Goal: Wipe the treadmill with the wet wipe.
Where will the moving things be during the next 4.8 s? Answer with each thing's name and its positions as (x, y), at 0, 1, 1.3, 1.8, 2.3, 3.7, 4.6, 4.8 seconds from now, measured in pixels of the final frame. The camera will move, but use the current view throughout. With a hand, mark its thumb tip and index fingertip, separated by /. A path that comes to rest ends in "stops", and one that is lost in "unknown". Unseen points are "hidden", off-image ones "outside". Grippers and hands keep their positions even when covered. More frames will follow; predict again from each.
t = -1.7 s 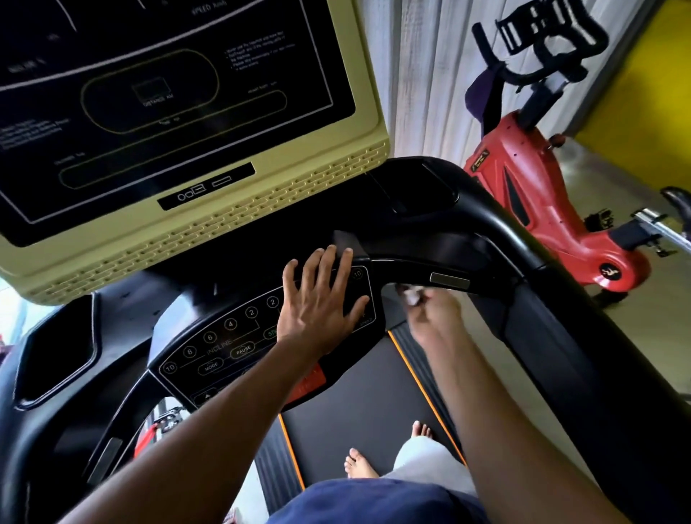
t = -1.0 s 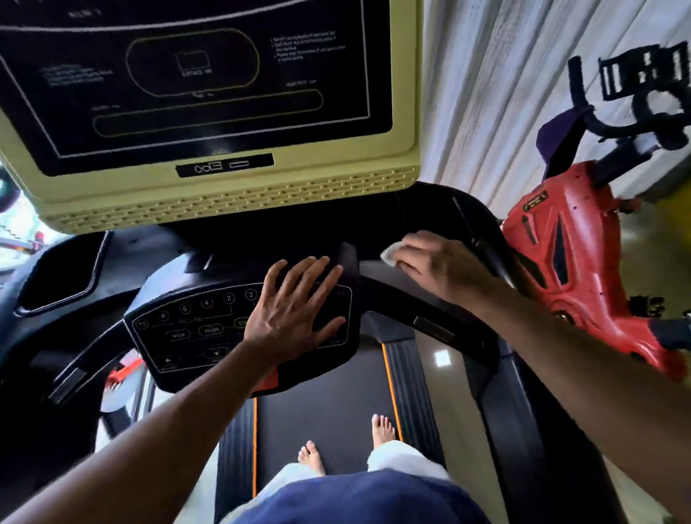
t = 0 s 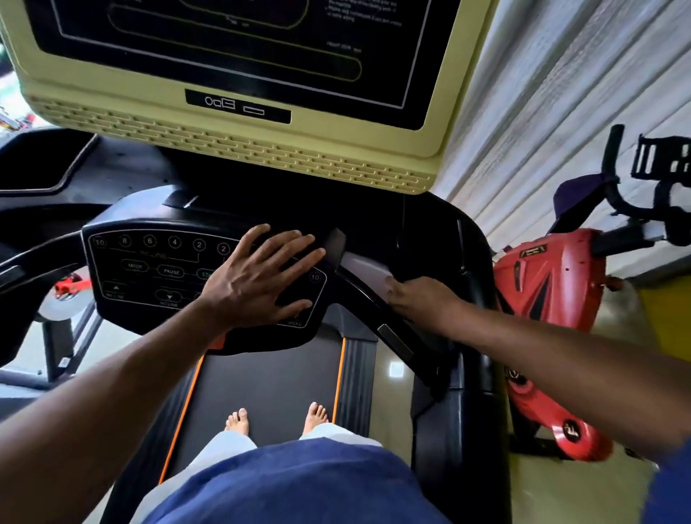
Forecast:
white wet wipe: hidden (281, 320) (297, 266) (276, 264) (242, 268) hidden (138, 279) (74, 256)
left hand: (308, 295)/(314, 243) (241, 298)/(220, 251) (234, 303)/(212, 259) (213, 327)/(184, 284) (207, 332)/(167, 290) (191, 340)/(120, 311) (194, 341)/(115, 322) (193, 342)/(114, 319)
right hand: (405, 305)/(409, 303) (295, 327)/(283, 324) (301, 271)/(298, 277) (286, 259)/(283, 269) (250, 257)/(244, 269) (178, 303)/(192, 296) (169, 287)/(151, 291) (97, 254)/(99, 263)

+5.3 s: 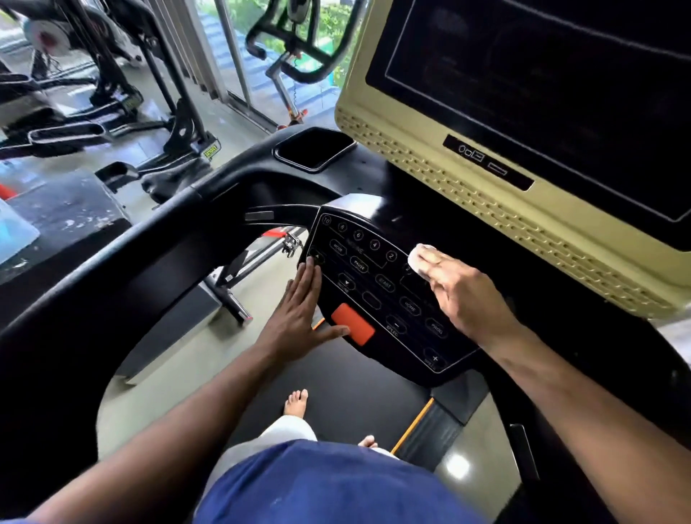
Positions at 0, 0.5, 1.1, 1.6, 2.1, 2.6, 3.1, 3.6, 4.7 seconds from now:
white wet wipe: (418, 259) (411, 352) (372, 302) (286, 264) (353, 192) (384, 209) (379, 225) (434, 235) (509, 297)
left hand: (348, 328)/(316, 265) (331, 303)/(313, 260) (293, 290)/(288, 257) (271, 251)/(266, 211) (318, 215)/(311, 191) (318, 218)/(308, 188) (336, 226)/(320, 197) (368, 234)/(350, 203) (369, 234)/(351, 203)
right hand: (440, 280)/(417, 261) (430, 386)/(402, 359) (383, 315)/(366, 305) (303, 273)/(288, 274) (359, 198)/(346, 199) (395, 206)/(387, 207) (393, 231)/(385, 225) (444, 238)/(433, 234) (509, 303)/(508, 296)

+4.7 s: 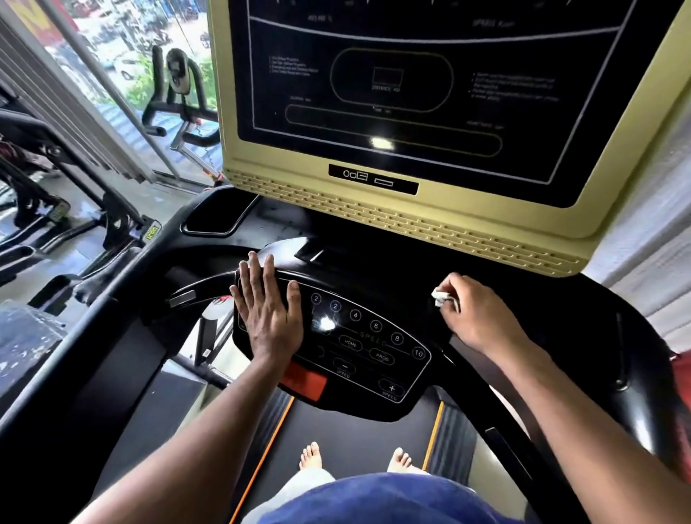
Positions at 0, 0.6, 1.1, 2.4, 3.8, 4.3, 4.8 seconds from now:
white wet wipe: (443, 297) (353, 253) (278, 236) (225, 274) (177, 286) (200, 329) (192, 316)
left hand: (289, 283)/(264, 257) (287, 293)/(267, 261) (167, 295)/(152, 266) (136, 278)/(149, 253) (130, 277)/(148, 248) (138, 280)/(149, 250) (142, 281)/(151, 252)
right hand: (445, 303)/(441, 297) (355, 254)/(358, 251) (275, 236)/(280, 233) (232, 277)/(236, 278) (185, 293)/(179, 293) (206, 321)/(201, 316) (197, 318)/(192, 303)

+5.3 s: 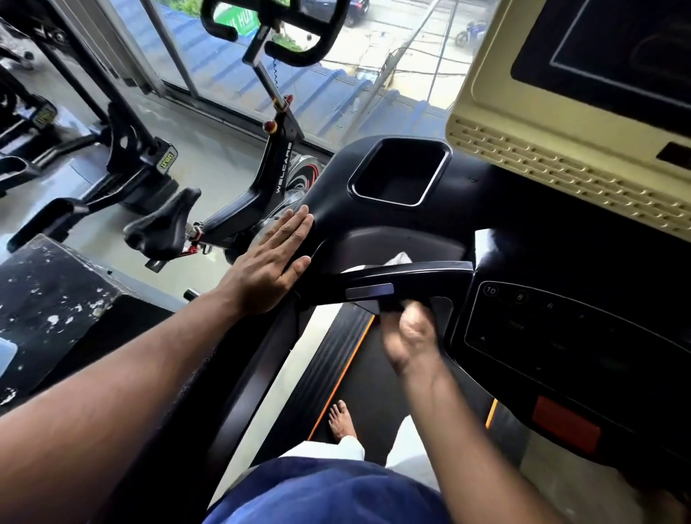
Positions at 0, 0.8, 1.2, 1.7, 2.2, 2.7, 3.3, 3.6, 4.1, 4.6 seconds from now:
white wet wipe: (398, 261) (338, 309) (378, 291) (439, 265) (459, 254) (482, 242) (493, 245) (639, 148) outside outside
left hand: (305, 257)/(308, 216) (305, 257)/(307, 216) (307, 258)/(308, 216) (308, 259)/(309, 215) (307, 260)/(308, 216) (307, 259)/(309, 214) (357, 233)/(357, 178) (478, 133)/(486, 51) outside outside
right hand: (393, 301)/(394, 287) (332, 300)/(335, 277) (399, 309)/(411, 298) (454, 285)/(448, 253) (342, 329)/(322, 292) (439, 260)/(448, 268) (484, 255)/(472, 254) (653, 151)/(651, 112) outside outside

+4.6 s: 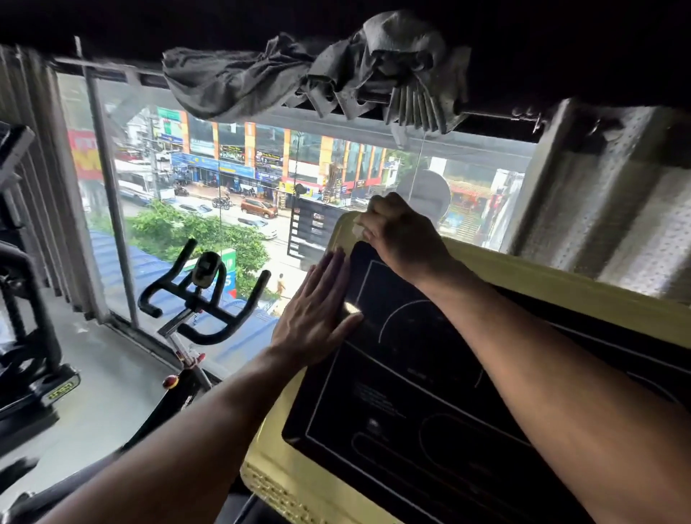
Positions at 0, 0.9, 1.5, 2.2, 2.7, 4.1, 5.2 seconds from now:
white wet wipe: (360, 230) (385, 253) (419, 241) (494, 258) (542, 278) outside outside
left hand: (360, 308)/(341, 256) (358, 309)/(341, 258) (424, 342)/(400, 282) (439, 359)/(423, 301) (446, 361)/(431, 303) (523, 403)/(504, 339) (537, 418)/(515, 354)
right hand: (368, 237)/(371, 232) (401, 258)/(396, 257) (430, 242)/(430, 240) (495, 267)/(498, 266) (558, 300)/(542, 286) outside outside

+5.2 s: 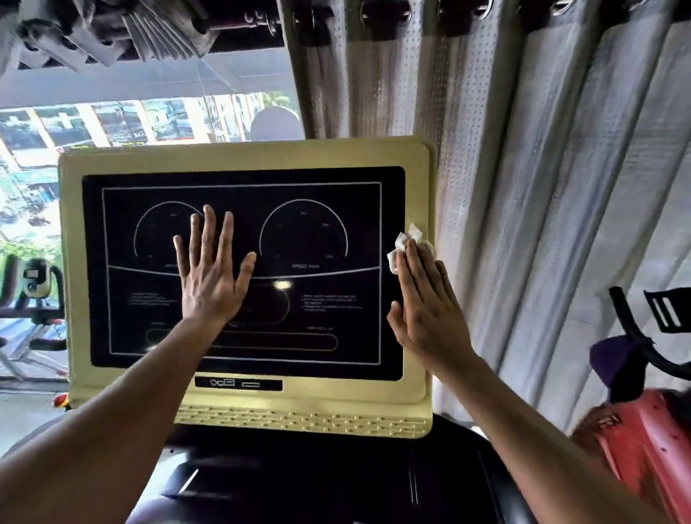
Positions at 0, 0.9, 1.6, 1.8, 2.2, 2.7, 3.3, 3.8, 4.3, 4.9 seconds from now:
white wet wipe: (408, 246) (396, 394) (258, 379) (208, 374) (119, 369) (73, 381) (143, 410) (303, 421) (398, 424) (381, 369)
left hand: (253, 258)/(228, 220) (284, 405)/(266, 359) (166, 410)/(133, 367) (157, 408)/(128, 364) (99, 426)/(59, 389) (103, 473)/(108, 431) (100, 476)/(107, 440) (175, 479)/(193, 438) (223, 489)/(227, 442) (271, 355)/(256, 310)
right hand: (401, 305)/(407, 257) (394, 462)/(391, 401) (262, 453)/(249, 390) (217, 446)/(200, 387) (127, 439)/(106, 384) (87, 418)/(63, 380) (177, 441)/(137, 414) (330, 463)/(308, 430) (432, 475)/(398, 432) (392, 437)/(375, 379)

